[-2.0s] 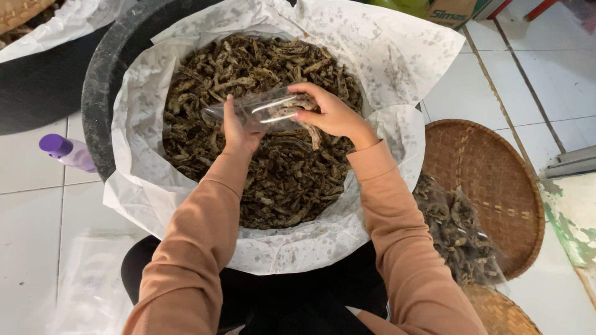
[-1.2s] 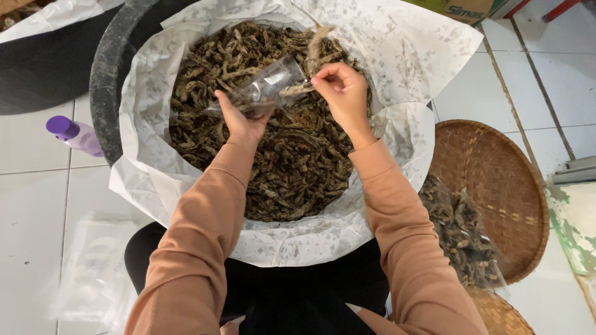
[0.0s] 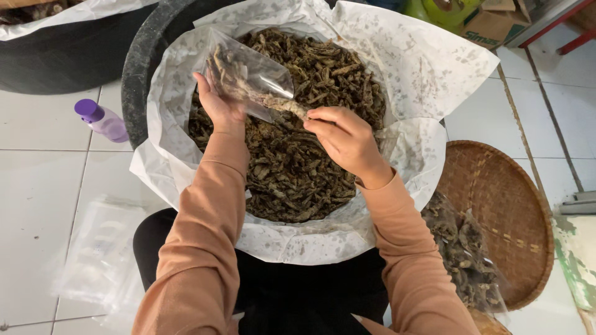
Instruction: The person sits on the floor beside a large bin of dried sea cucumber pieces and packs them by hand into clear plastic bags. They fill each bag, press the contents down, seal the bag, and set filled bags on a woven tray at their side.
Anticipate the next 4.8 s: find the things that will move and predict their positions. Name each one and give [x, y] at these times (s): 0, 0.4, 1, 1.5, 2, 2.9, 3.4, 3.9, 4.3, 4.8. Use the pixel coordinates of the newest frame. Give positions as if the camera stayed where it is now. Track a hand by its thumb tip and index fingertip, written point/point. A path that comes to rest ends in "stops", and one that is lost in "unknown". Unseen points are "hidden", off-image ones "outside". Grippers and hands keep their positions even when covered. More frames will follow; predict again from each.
clear plastic bag: [250, 78] [276, 77] [272, 82] [244, 73] [291, 85] [266, 85] [271, 89] [294, 94] [250, 71] [261, 76]
long dried sea cucumber piece: [277, 103] [295, 84] hidden hidden hidden hidden hidden hidden hidden hidden
left hand: [198, 68]/[218, 51] [249, 68]/[263, 63] [253, 68]/[266, 67] [199, 70]/[218, 59] [262, 78]/[282, 74] [221, 81]/[237, 68] [233, 85]/[251, 73] [261, 87]/[283, 82] [210, 85]/[229, 70] [221, 88]/[240, 73]
right hand: [310, 128]/[309, 124] [306, 114]/[305, 110] [302, 110]/[293, 100] [315, 110]/[317, 103] [328, 98]/[332, 95] [297, 131]/[294, 123] [321, 111]/[320, 97] [332, 100]/[324, 92] [298, 146]/[286, 113] [322, 94]/[324, 86]

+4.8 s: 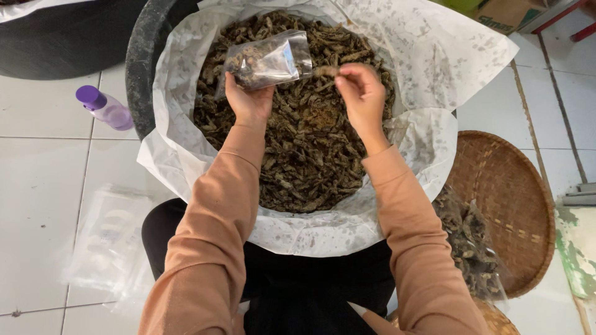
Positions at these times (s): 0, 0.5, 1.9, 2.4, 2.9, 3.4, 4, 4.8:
clear plastic bag: [267, 61] [271, 63] [257, 55] [302, 72] [373, 89] [446, 225] [449, 221] [449, 221]
dried sea cucumber piece: [324, 72] [302, 72] hidden hidden hidden hidden hidden hidden
left hand: [226, 73]/[245, 58] [232, 68]/[254, 53] [218, 64]/[244, 53] [273, 67]/[299, 66] [331, 106]/[338, 94] [140, 202]/[114, 193] [75, 179]/[74, 167] [318, 103]/[287, 70]
right hand: [332, 81]/[335, 73] [326, 92]/[317, 85] [302, 143]/[295, 133] [331, 87]/[331, 85] [371, 137]/[391, 100] [460, 209]/[475, 206] [483, 161]/[498, 147] [329, 81]/[324, 76]

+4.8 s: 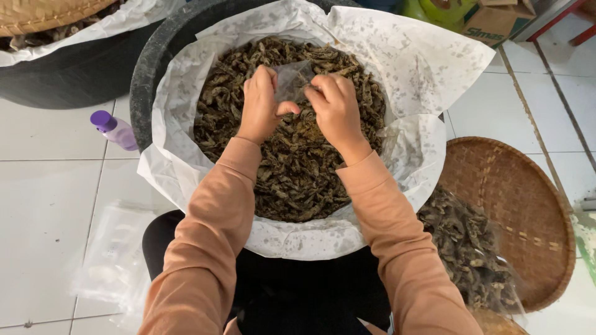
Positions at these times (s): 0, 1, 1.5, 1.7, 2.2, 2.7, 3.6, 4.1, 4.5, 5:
clear plastic bag with small white label: [292, 84] [287, 99] [218, 72] [237, 75] [241, 73] [261, 86] [265, 89] [230, 70] [233, 71] [262, 80]
handful of dried sea cucumber pieces: hidden hidden hidden hidden [288, 86] [355, 46] [295, 73] [235, 78] [221, 87] [250, 97]
left hand: [303, 114]/[274, 86] [271, 81]/[281, 59] [160, 89]/[194, 67] [172, 85]/[205, 73] [184, 90]/[213, 83] [209, 90]/[235, 88] [220, 94]/[246, 90] [187, 88]/[225, 70] [180, 82]/[210, 63] [214, 87]/[243, 76]
right hand: [313, 93]/[308, 89] [281, 105]/[276, 73] [226, 88]/[207, 54] [229, 88]/[212, 57] [289, 108]/[283, 74] [362, 59]/[367, 42] [295, 57]/[301, 41] [290, 61]/[288, 48] [297, 150]/[278, 138] [303, 55]/[344, 23]

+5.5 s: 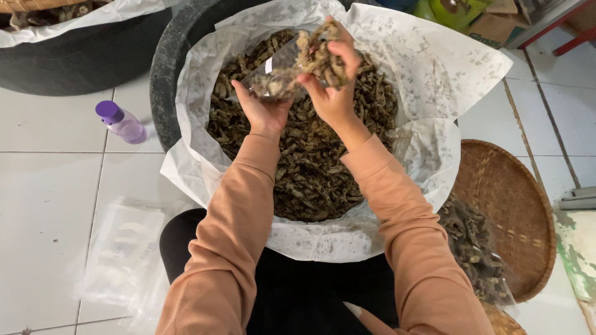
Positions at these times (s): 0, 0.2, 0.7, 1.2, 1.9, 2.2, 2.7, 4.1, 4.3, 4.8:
clear plastic bag with small white label: [273, 74] [265, 74] [263, 83] [263, 78] [296, 81] [269, 75] [265, 66] [299, 75] [296, 76] [273, 71]
handful of dried sea cucumber pieces: [268, 87] [249, 89] hidden hidden hidden hidden hidden hidden hidden hidden
handful of dried sea cucumber pieces: [319, 56] [306, 64] [316, 84] [293, 93] [313, 89] [321, 87] [302, 83] [317, 94] [318, 96] [317, 82]
left hand: [230, 82]/[259, 66] [213, 88]/[236, 66] [231, 69]/[251, 60] [227, 63]/[245, 55] [271, 72]/[295, 71] [241, 72]/[263, 65] [235, 71]/[257, 58] [284, 73]/[305, 69] [276, 72]/[303, 70] [244, 72]/[270, 64]
right hand: [299, 79]/[333, 45] [308, 82]/[314, 49] [323, 104]/[331, 105] [309, 113]/[315, 103] [317, 101]/[323, 93] [327, 110]/[330, 83] [326, 107]/[331, 85] [339, 96]/[342, 78] [337, 101]/[335, 84] [350, 98]/[350, 84]

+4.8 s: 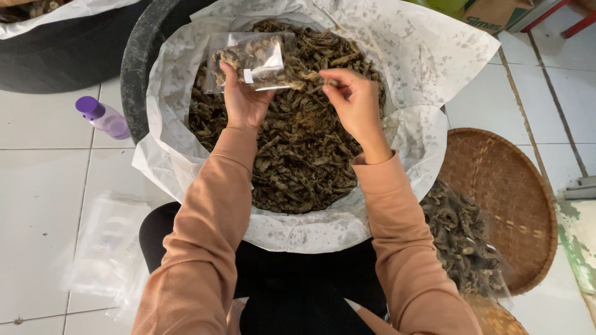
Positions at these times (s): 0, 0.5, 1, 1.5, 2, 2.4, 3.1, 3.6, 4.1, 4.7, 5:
clear plastic bag with small white label: [250, 61] [255, 66] [280, 73] [260, 67] [256, 60] [250, 64] [259, 67] [268, 68] [264, 67] [275, 79] [273, 64]
handful of dried sea cucumber pieces: [293, 71] [303, 60] [303, 88] [290, 75] [273, 61] [264, 69] [263, 66] hidden hidden hidden hidden
curved dried sea cucumber piece: hidden hidden hidden hidden hidden [342, 24] [303, 59] [282, 58] [274, 56] hidden hidden
left hand: [219, 64]/[249, 54] [224, 68]/[255, 61] [268, 69]/[292, 70] [240, 64]/[270, 60] [249, 62]/[265, 61] [227, 66]/[247, 62] [233, 61]/[245, 57] [247, 66]/[266, 61] [226, 66]/[253, 54] [246, 63]/[276, 60] [261, 65]/[275, 67]
right hand: [325, 86]/[324, 71] [339, 73]/[344, 64] [325, 74]/[335, 76] [315, 85]/[316, 71] [299, 95]/[298, 73] [355, 63]/[362, 52] [320, 84]/[325, 86] [310, 91]/[296, 67] [303, 97]/[301, 81] [313, 95]/[299, 92] [280, 112]/[275, 106]

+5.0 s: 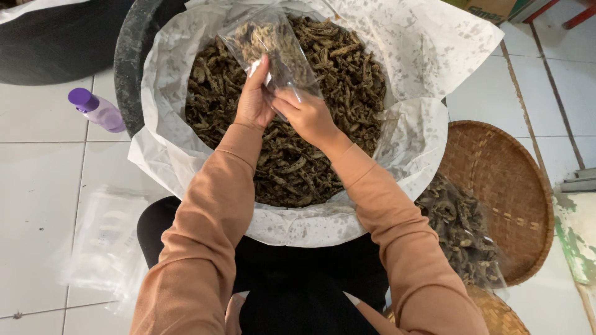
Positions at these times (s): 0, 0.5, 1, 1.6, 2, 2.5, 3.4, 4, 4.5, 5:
clear plastic bag with small white label: [271, 55] [230, 59] [232, 49] [258, 69] [268, 67] [314, 64] [452, 204] stops
clear plastic bag with small white label: hidden hidden hidden hidden hidden hidden [108, 231] [113, 51] [305, 69] [318, 88]
dried sea cucumber piece: hidden hidden [269, 138] [299, 79] [284, 69] hidden hidden hidden hidden hidden
left hand: [259, 56]/[274, 57] [208, 49]/[224, 47] [186, 57]/[209, 38] [235, 63]/[256, 54] [242, 63]/[268, 56] [323, 69]/[340, 75] [137, 227]/[130, 216] [142, 102]/[99, 83] [310, 57]/[299, 66] [301, 72]/[302, 62]
right hand: [279, 104]/[274, 98] [302, 179]/[289, 165] [283, 154]/[281, 149] [305, 88]/[305, 83] [293, 93]/[287, 86] [319, 111]/[330, 76] [470, 167]/[486, 164] [338, 61]/[351, 26] [397, 44]/[406, 27] [352, 51]/[366, 36]

